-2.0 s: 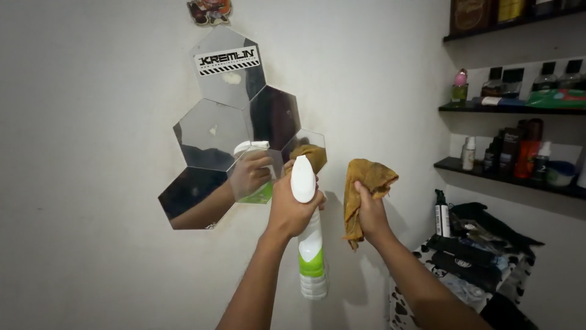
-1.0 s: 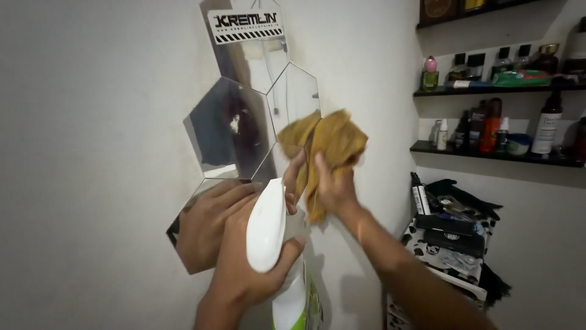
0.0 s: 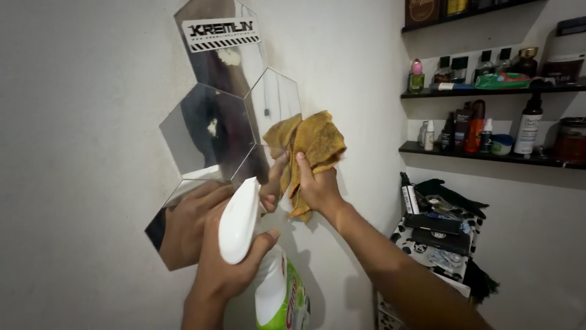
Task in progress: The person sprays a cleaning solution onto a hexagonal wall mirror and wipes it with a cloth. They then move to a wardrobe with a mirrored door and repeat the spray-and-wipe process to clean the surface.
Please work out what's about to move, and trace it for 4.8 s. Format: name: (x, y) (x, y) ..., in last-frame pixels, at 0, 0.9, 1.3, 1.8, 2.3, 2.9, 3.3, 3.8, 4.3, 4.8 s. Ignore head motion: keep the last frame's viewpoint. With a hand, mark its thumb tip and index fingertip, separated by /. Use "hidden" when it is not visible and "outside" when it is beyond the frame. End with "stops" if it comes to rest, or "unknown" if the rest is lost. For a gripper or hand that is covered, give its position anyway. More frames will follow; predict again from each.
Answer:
white and green spray bottle: (270, 270) (267, 275) (268, 277) (267, 279) (265, 286) (207, 320) (200, 324) (202, 325) outside outside
mustard yellow cloth: (317, 152) (318, 150) (324, 171) (325, 166) (318, 165) (277, 209) (275, 205) (282, 182) (285, 176) (271, 198)
left hand: (272, 234)/(269, 208) (276, 242)/(272, 205) (273, 244)/(272, 213) (274, 246)/(273, 218) (276, 238)/(266, 216) (218, 266)/(206, 251) (209, 273)/(199, 254) (212, 274)/(203, 252) (218, 291)/(210, 256) (209, 284)/(202, 268)
right hand: (297, 162)/(293, 155) (299, 157)/(295, 145) (308, 175)/(301, 169) (311, 169)/(307, 157) (307, 167)/(301, 152) (261, 221)/(262, 190) (259, 216)/(257, 188) (259, 193)/(260, 173) (266, 183)/(260, 172) (252, 205)/(256, 181)

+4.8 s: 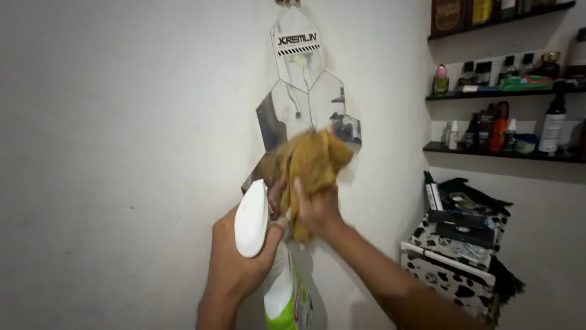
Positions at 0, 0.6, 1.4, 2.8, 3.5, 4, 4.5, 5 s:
white and green spray bottle: (276, 264) (273, 261) (270, 254) (253, 252) (229, 279) (192, 289) (185, 290) (177, 308)
mustard yellow cloth: (316, 171) (307, 183) (313, 187) (299, 162) (288, 169) (269, 179) (270, 170) (265, 178)
left hand: (281, 223)/(272, 213) (275, 221)/(268, 205) (272, 217)/(264, 205) (259, 204)/(256, 189) (238, 220)/(232, 209) (201, 222)/(197, 216) (188, 225)/(188, 216) (186, 232)/(183, 226)
right hand: (300, 177)/(303, 158) (295, 194)/(297, 165) (297, 199)/(300, 173) (279, 174)/(288, 148) (268, 181)/(267, 165) (241, 190)/(250, 162) (243, 187)/(244, 162) (234, 199)/(256, 154)

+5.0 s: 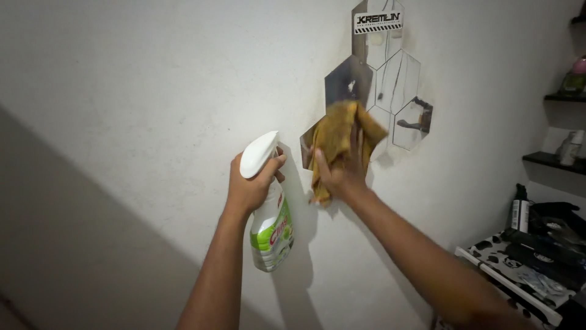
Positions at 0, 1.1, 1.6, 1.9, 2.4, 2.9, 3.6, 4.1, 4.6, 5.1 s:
white and green spray bottle: (268, 204) (288, 197) (289, 198) (284, 198) (285, 203) (284, 198) (285, 198) (288, 199) (290, 202) (339, 181)
mustard yellow cloth: (344, 143) (358, 139) (356, 144) (351, 154) (372, 145) (369, 160) (360, 150) (343, 174) (342, 153) (410, 193)
left hand: (282, 159)/(281, 157) (302, 155)/(306, 153) (303, 159)/(306, 154) (291, 159)/(295, 154) (293, 165)/(298, 159) (293, 163)/(299, 155) (297, 166)/(301, 158) (301, 166)/(305, 159) (302, 165)/(305, 160) (358, 130)/(357, 133)
right hand: (317, 154)/(341, 121) (333, 145)/(343, 128) (337, 150)/(363, 126) (333, 165)/(346, 135) (353, 151)/(372, 123) (353, 167)/(377, 140) (344, 158)/(367, 130) (329, 180)/(350, 147) (324, 163)/(349, 129) (408, 191)/(401, 183)

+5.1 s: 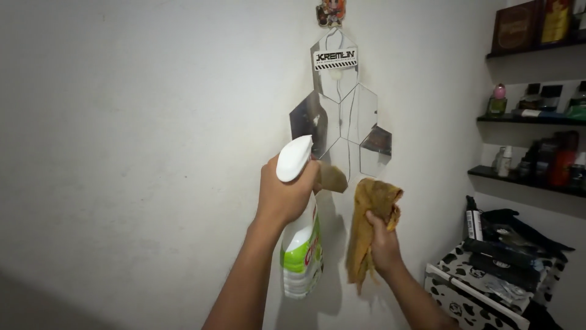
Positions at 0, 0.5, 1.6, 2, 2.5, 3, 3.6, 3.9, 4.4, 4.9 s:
white and green spray bottle: (299, 220) (250, 225) (261, 206) (264, 207) (266, 208) (262, 204) (263, 209) stops
mustard yellow cloth: (372, 218) (343, 149) (329, 131) (330, 118) (331, 139) (315, 150) (321, 131) (320, 160) stops
left hand: (315, 162)/(314, 164) (259, 168)/(260, 164) (275, 149)/(277, 149) (276, 152)/(279, 153) (278, 153)/(281, 151) (273, 153)/(277, 150) (270, 159)/(275, 153) (270, 160)/(274, 153) stops
right hand: (370, 216)/(362, 208) (322, 146)/(334, 124) (305, 129)/(330, 97) (303, 117)/(330, 80) (305, 141)/(332, 106) (286, 167)/(316, 119) (297, 137)/(324, 94) (295, 174)/(313, 130) (289, 174)/(315, 130) (288, 180)/(301, 129)

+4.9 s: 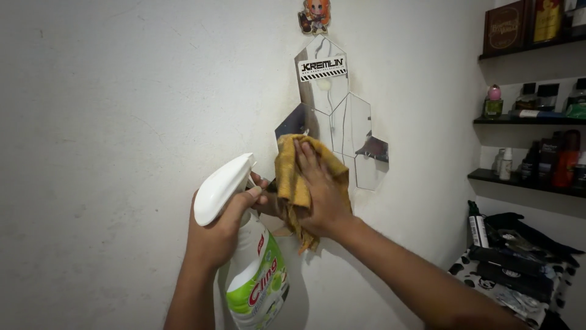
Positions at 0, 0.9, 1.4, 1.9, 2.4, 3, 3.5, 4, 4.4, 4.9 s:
white and green spray bottle: (249, 246) (254, 243) (249, 247) (250, 249) (249, 253) (252, 254) (255, 251) (338, 237) (354, 221) (284, 247)
mustard yellow cloth: (308, 182) (325, 174) (337, 176) (344, 162) (335, 140) (328, 158) (316, 151) (382, 220) (437, 209) (371, 160)
left hand: (252, 193)/(258, 181) (254, 193)/(261, 177) (249, 195)/(257, 182) (250, 197)/(258, 183) (251, 202)/(258, 186) (254, 202)/(261, 186) (255, 197)/(262, 185) (352, 173)/(351, 170) (363, 160)/(356, 158) (288, 190)/(290, 186)
right hand: (278, 205)/(289, 149) (301, 182)/(329, 137) (315, 181)/(336, 141) (323, 166)/(345, 126) (307, 139)/(326, 91) (313, 156)/(335, 98) (284, 144)/(317, 101) (389, 189)/(374, 184) (445, 187)/(426, 183) (335, 170)/(357, 134)

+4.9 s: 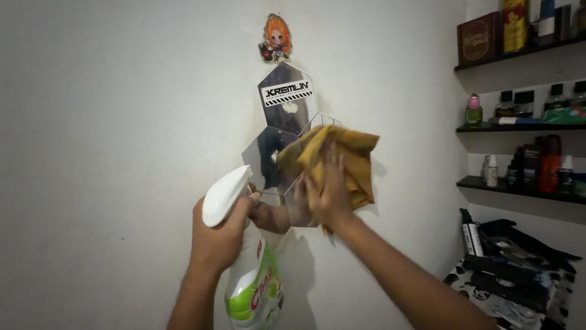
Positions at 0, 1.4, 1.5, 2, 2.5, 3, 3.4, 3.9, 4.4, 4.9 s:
white and green spray bottle: (248, 251) (260, 235) (257, 239) (256, 239) (253, 239) (256, 247) (256, 248) (243, 282) (224, 285) (180, 282)
mustard yellow cloth: (341, 170) (347, 148) (334, 173) (305, 164) (301, 158) (308, 149) (311, 145) (338, 174) (333, 140) (294, 202)
left hand: (252, 199)/(256, 195) (263, 188)/(268, 182) (260, 190)/(264, 183) (262, 192)/(265, 192) (254, 190)/(259, 186) (257, 193)/(263, 188) (257, 194)/(265, 190) (250, 227)/(252, 218) (227, 236)/(233, 230) (182, 232)/(191, 222)
right hand: (308, 180)/(327, 146) (318, 152)/(331, 122) (314, 181)/(323, 147) (281, 182)/(294, 135) (281, 175)/(283, 133) (285, 162)/(286, 121) (281, 157)/(297, 119) (310, 169)/(330, 145) (300, 137)/(315, 114) (270, 215)/(286, 172)

